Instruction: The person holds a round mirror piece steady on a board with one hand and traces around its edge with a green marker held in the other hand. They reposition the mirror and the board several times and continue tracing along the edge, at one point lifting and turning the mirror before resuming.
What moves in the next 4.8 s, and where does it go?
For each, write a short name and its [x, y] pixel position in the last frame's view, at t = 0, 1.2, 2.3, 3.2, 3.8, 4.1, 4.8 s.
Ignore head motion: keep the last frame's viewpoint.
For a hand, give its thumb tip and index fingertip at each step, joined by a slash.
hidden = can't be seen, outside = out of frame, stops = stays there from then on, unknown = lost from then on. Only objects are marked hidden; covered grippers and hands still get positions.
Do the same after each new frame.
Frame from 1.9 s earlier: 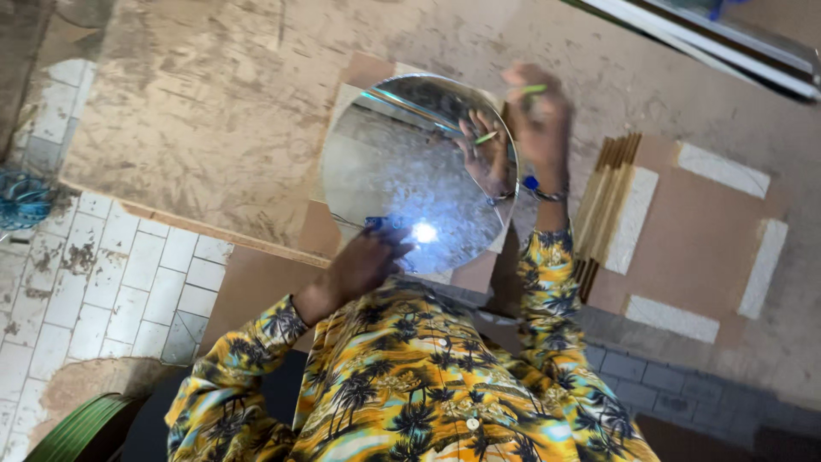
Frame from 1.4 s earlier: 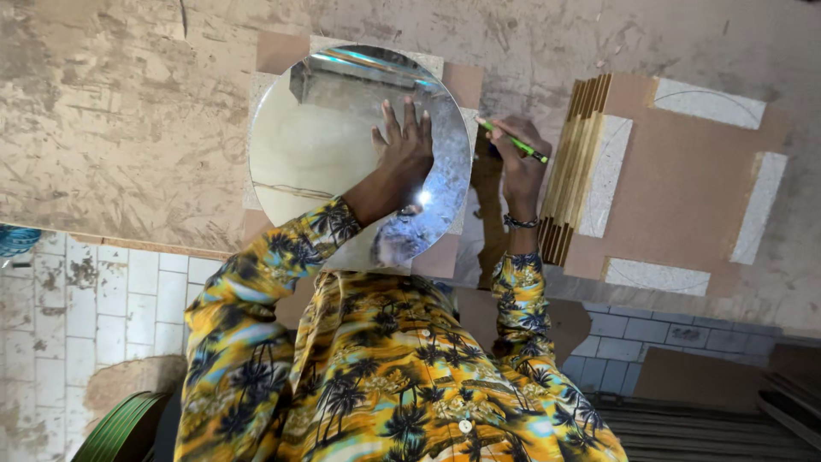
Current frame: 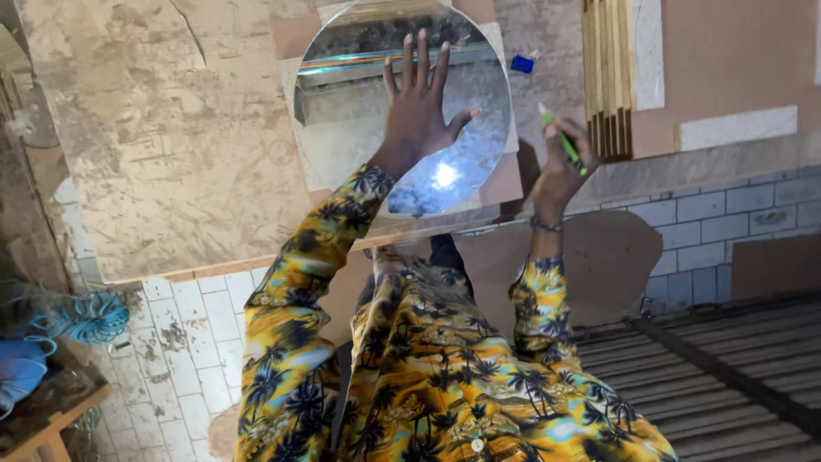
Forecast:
round mirror: [402, 107] [400, 110] [425, 98] [421, 112] [423, 76] [424, 73] [428, 91]
green marker pencil: [563, 140] [548, 121] [419, 220] [540, 192] [313, 114] [315, 121] outside
left hand: [478, 110]/[442, 41] [478, 104]/[445, 47] [496, 100]/[464, 30] [490, 118]/[461, 45] [479, 120]/[457, 98] [468, 104]/[443, 79] [496, 99]/[465, 46]
right hand: [544, 128]/[549, 123] [536, 112]/[541, 112] [415, 218]/[419, 215] [536, 188]/[543, 185] [319, 118]/[314, 111] [318, 133]/[312, 126] outside

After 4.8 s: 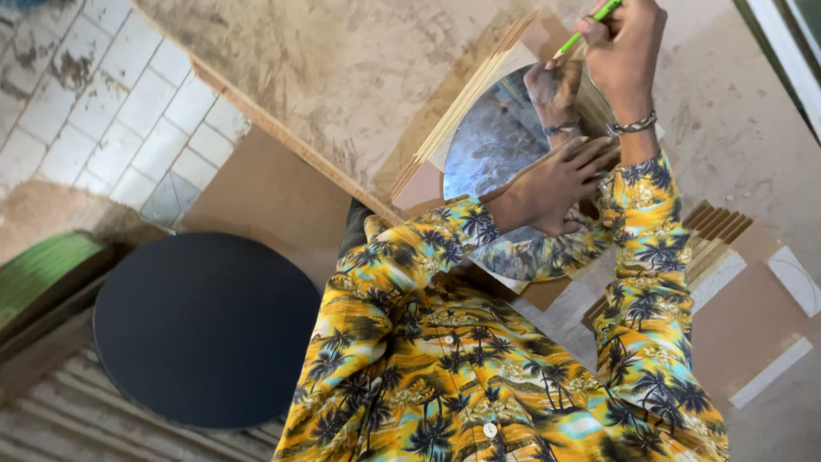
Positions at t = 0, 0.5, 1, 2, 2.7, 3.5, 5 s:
round mirror: [541, 171] [530, 173] [536, 174] [524, 173] [718, 314] [712, 315] [713, 309]
green marker pencil: [584, 31] [632, 57] [630, 60] [625, 253] [749, 393] [750, 367] hidden
square board with purple-marked edge strip: [536, 164] [536, 164] [536, 164] [536, 164] [737, 330] [720, 323] hidden
left hand: [580, 233]/[599, 178] [579, 227]/[610, 164] [577, 229]/[608, 166] [491, 168]/[462, 100] [650, 327]/[672, 265] [665, 296]/[654, 250] [541, 281]/[551, 235]
right hand: [588, 16]/[600, 21] [623, 52]/[636, 49] [615, 58]/[634, 58] [627, 245]/[614, 244] [741, 380]/[717, 379] [746, 357]/[728, 361] [737, 424]/[735, 414]

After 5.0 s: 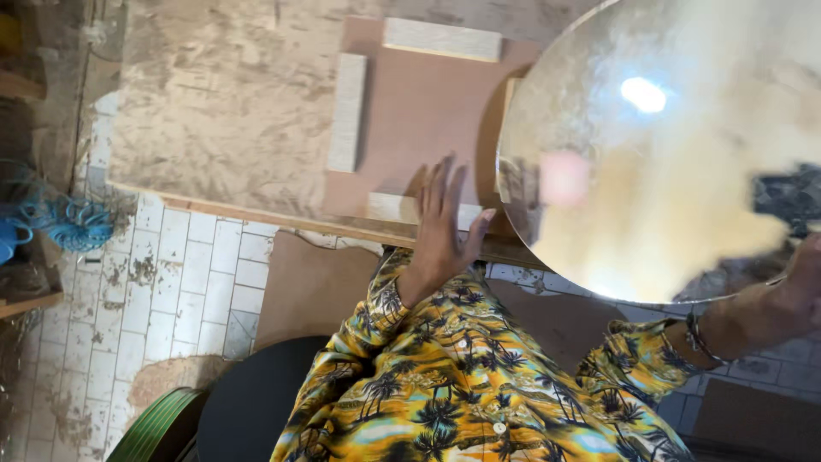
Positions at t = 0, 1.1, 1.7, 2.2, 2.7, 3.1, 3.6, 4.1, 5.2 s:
round mirror: [680, 141] [435, 130] [436, 131] [435, 130] [436, 128] [439, 128] [433, 128] stops
green marker pencil: hidden [557, 156] [535, 169] [534, 169] [535, 168] [538, 164] [462, 58] [461, 50] [474, 45]
left hand: [488, 211]/[460, 164] [370, 136]/[329, 109] [385, 135]/[338, 117] [388, 130]/[337, 116] [388, 130]/[336, 114] [391, 129]/[338, 111] [444, 227]/[438, 192] [442, 229]/[439, 197] [434, 223]/[437, 192]
right hand: [803, 242]/[799, 234] [539, 147]/[553, 142] [523, 157]/[534, 137] [522, 155]/[532, 137] [522, 155]/[533, 135] [528, 154]/[532, 138] [469, 66]/[464, 25] [461, 55]/[454, 30] [480, 40]/[476, 29]

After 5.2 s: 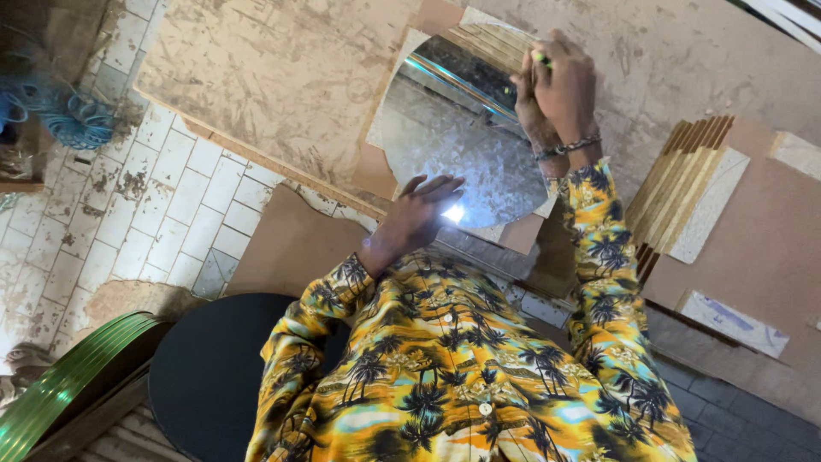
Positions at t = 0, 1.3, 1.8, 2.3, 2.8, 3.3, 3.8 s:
round mirror: [472, 126] [464, 133] [464, 136] [474, 141] stops
green marker pencil: [541, 59] [583, 152] [555, 236] [552, 255] [550, 256] [571, 225] [556, 298]
left hand: [449, 222]/[461, 192] [532, 154]/[515, 89] [530, 150]/[519, 89] [538, 152]/[527, 97] [538, 154]/[527, 99] [537, 150]/[525, 95] [537, 148]/[526, 92]
right hand: [549, 56]/[549, 43] [576, 146]/[584, 142] [553, 221]/[560, 220] [550, 249]/[556, 247] [549, 248]/[553, 250] [564, 222]/[572, 223] [543, 279]/[552, 280]

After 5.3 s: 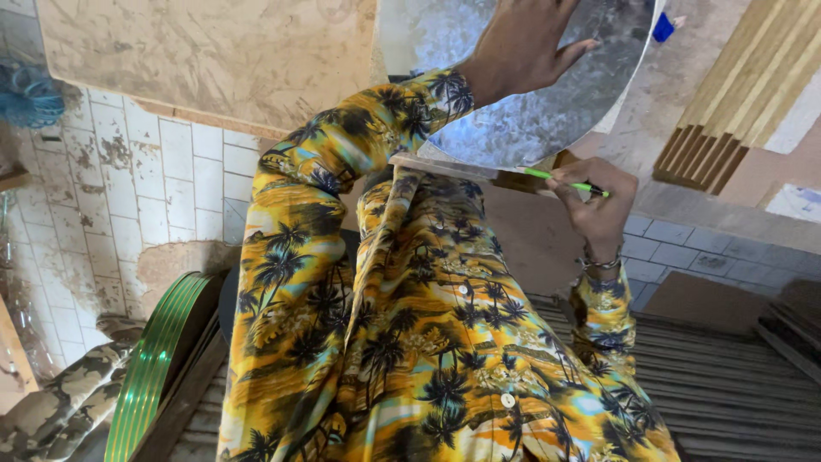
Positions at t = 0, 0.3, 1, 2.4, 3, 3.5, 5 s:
round mirror: [513, 45] [512, 33] outside outside [517, 7] [513, 17] [520, 39]
green marker pencil: [563, 181] [593, 162] outside outside outside outside [662, 71]
left hand: [588, 47]/outside [595, 37]/outside [594, 15]/outside [588, 32]/outside [594, 26]/outside [591, 35]/outside [460, 34]/[421, 6]
right hand: [554, 179]/[561, 177] [585, 159]/[594, 157] outside outside outside outside [643, 71]/[628, 81]

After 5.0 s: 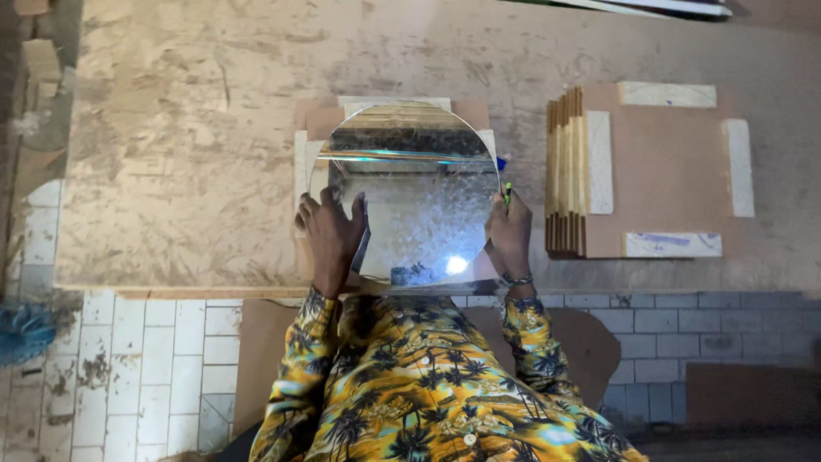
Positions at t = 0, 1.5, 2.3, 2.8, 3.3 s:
round mirror: [405, 195] [665, 178] [665, 176] [696, 177] [474, 161]
green marker pencil: [508, 194] [765, 174] [740, 236] [657, 223] [575, 210]
square board with pale edge strips: [398, 193] [673, 175] stops
left hand: [363, 200]/[335, 190] [622, 223]/[606, 180] [523, 203]/[527, 180] [404, 205]/[399, 182] [351, 208]/[341, 183]
right hand: [496, 196]/[491, 204] [752, 156]/[746, 177] [729, 224]/[749, 244] [760, 209]/[763, 215] [542, 208]/[555, 191]

